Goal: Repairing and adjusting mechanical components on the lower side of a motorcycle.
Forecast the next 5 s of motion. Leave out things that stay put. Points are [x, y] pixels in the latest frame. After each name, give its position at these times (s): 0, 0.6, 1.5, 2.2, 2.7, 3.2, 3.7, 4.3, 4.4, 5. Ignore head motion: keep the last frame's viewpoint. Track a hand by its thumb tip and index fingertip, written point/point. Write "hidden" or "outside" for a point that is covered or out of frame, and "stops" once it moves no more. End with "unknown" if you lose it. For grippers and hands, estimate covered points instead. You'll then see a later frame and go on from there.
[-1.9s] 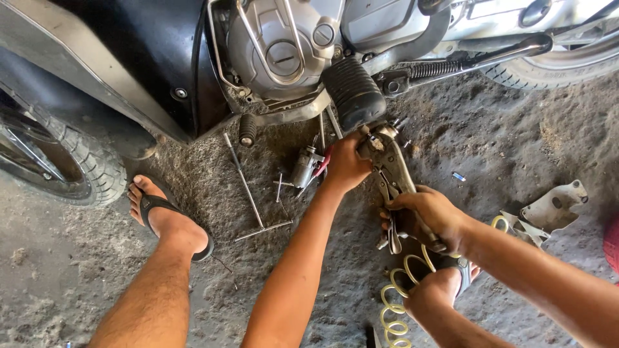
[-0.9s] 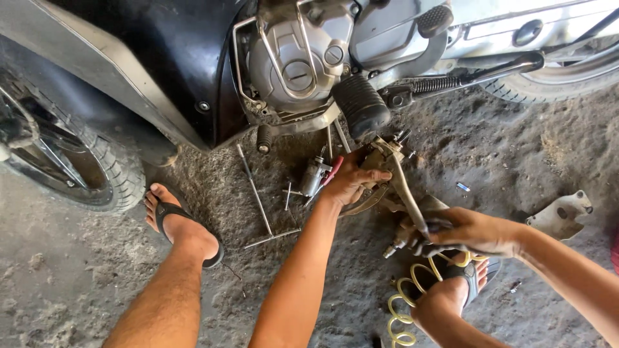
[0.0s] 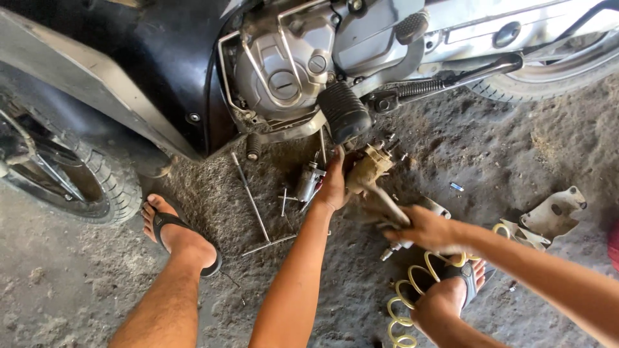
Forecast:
metal locking pliers: [383, 205] [358, 224] [383, 190] [383, 188] [387, 186] [390, 185] [391, 181] [390, 181] [390, 180] [396, 181]
grimy brass-colored motor part: [370, 166] [375, 165] [370, 157] [374, 155] [374, 152] [375, 149] [376, 147] [377, 147] [378, 147] [383, 149]
left hand: [337, 138]/[361, 145] [367, 158]/[372, 154] [361, 174]/[364, 169] [359, 171]/[364, 154] [364, 166]/[364, 147] [361, 163]/[367, 148] [365, 158]/[371, 143] [365, 160]/[372, 144] stops
right hand: [387, 241]/[393, 242] [364, 266]/[352, 253] [371, 221]/[373, 221] [364, 212]/[366, 210] [380, 211]/[384, 205] [387, 210]/[392, 202] [375, 196]/[385, 199] stops

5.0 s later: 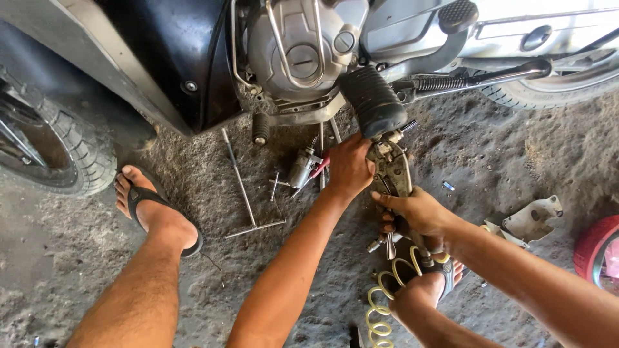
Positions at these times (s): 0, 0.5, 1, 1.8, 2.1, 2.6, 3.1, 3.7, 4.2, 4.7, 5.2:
metal locking pliers: [398, 184] [394, 183] [394, 185] [407, 199] [439, 213] [451, 257] [412, 196] [424, 207] [401, 202] [394, 198] [390, 193]
grimy brass-colored motor part: [385, 147] [383, 151] [386, 149] [392, 155] [386, 152] [382, 156] [388, 154] [389, 164] [385, 157] [385, 153] [385, 151]
left hand: [366, 159]/[372, 145] [365, 158]/[376, 139] [367, 157]/[377, 142] [392, 163]/[391, 156] [403, 163]/[386, 159] [397, 166]/[378, 169] [404, 177]/[397, 154] [401, 181]/[399, 166] [371, 172]/[365, 177] [356, 164]/[373, 136] [358, 158]/[373, 145]
right hand: [374, 195]/[383, 205] [369, 190]/[377, 201] [368, 189]/[381, 205] [392, 226]/[397, 220] [452, 265]/[437, 242] [451, 279]/[447, 278] [396, 210]/[401, 220] [415, 236]/[409, 232] [405, 244]/[397, 218] [403, 236]/[391, 216] [392, 229]/[387, 207]

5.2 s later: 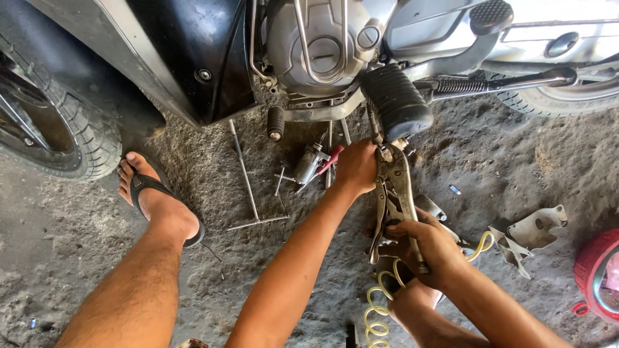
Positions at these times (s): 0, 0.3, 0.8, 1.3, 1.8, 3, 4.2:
metal locking pliers: [397, 193] [394, 192] [389, 191] [388, 188] [391, 191] [393, 185] [435, 198]
left hand: [363, 156]/[379, 144] [367, 151]/[380, 142] [366, 167]/[375, 153] [367, 157]/[375, 154] [365, 168]/[375, 154] [373, 170]/[374, 147] [389, 171]/[385, 155]
right hand: [398, 229]/[393, 207] [394, 222]/[387, 210] [372, 220]/[381, 199] [376, 208]/[379, 206] [374, 208]/[379, 214] [381, 202]/[385, 209] [444, 249]/[433, 229]

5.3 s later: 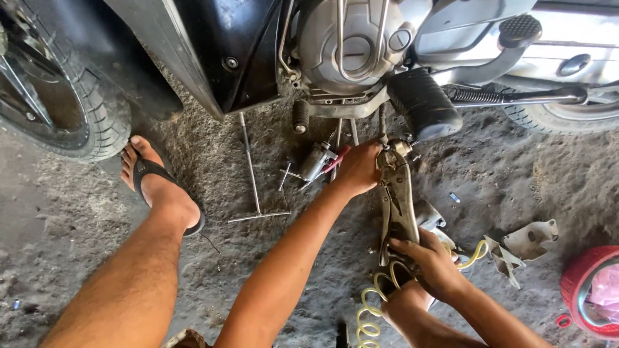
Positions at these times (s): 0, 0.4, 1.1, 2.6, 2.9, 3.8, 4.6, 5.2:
metal locking pliers: [399, 198] [395, 195] [393, 191] [402, 186] [404, 195] [399, 193] [394, 190] [394, 190]
left hand: [369, 169]/[379, 152] [379, 157]/[380, 161] [362, 160]/[379, 137] [380, 162]/[390, 149] [378, 161]/[394, 140] [372, 153]/[379, 155] [374, 155]/[382, 148] [368, 156]/[376, 152]
right hand: [397, 244]/[391, 238] [396, 240]/[388, 227] [396, 218]/[389, 222] [391, 203]/[391, 218] [404, 219]/[393, 223] [407, 217]/[397, 220] [390, 211]/[387, 213] [382, 201]/[381, 213]

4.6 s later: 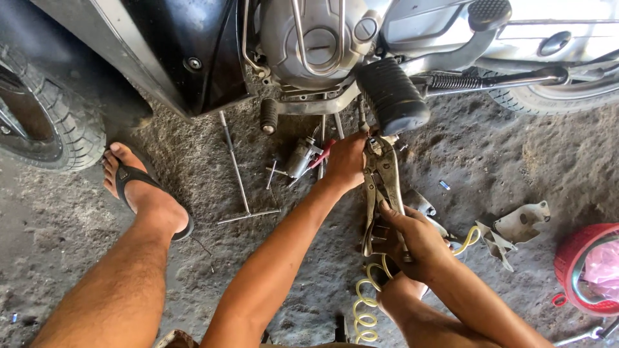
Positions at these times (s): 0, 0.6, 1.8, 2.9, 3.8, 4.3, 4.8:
right hand: [380, 207]/[379, 209] [371, 198]/[373, 209] [371, 195]/[373, 208] [371, 196]/[373, 206] [369, 196]/[373, 206] [376, 200]/[379, 203] [376, 191]/[376, 196]

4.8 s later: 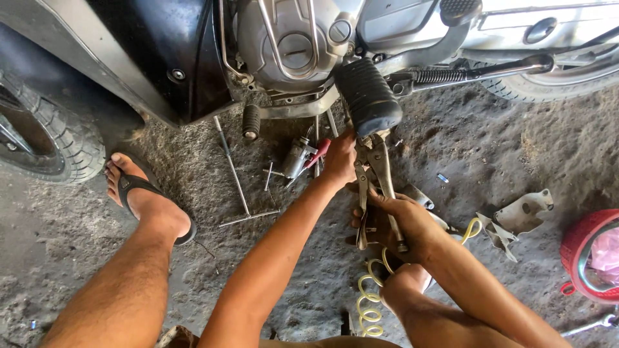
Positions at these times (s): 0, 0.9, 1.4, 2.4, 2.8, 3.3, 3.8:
left hand: [364, 149]/[363, 129] [353, 145]/[362, 134] [351, 147]/[360, 134] [359, 162]/[353, 135] [360, 149]/[352, 137] [346, 137]/[356, 140] [353, 141]/[350, 136]
right hand: [369, 190]/[371, 195] [362, 187]/[365, 200] [362, 187]/[364, 199] [359, 181]/[359, 195] [356, 184]/[363, 198] [357, 177]/[360, 195] [361, 184]/[364, 199]

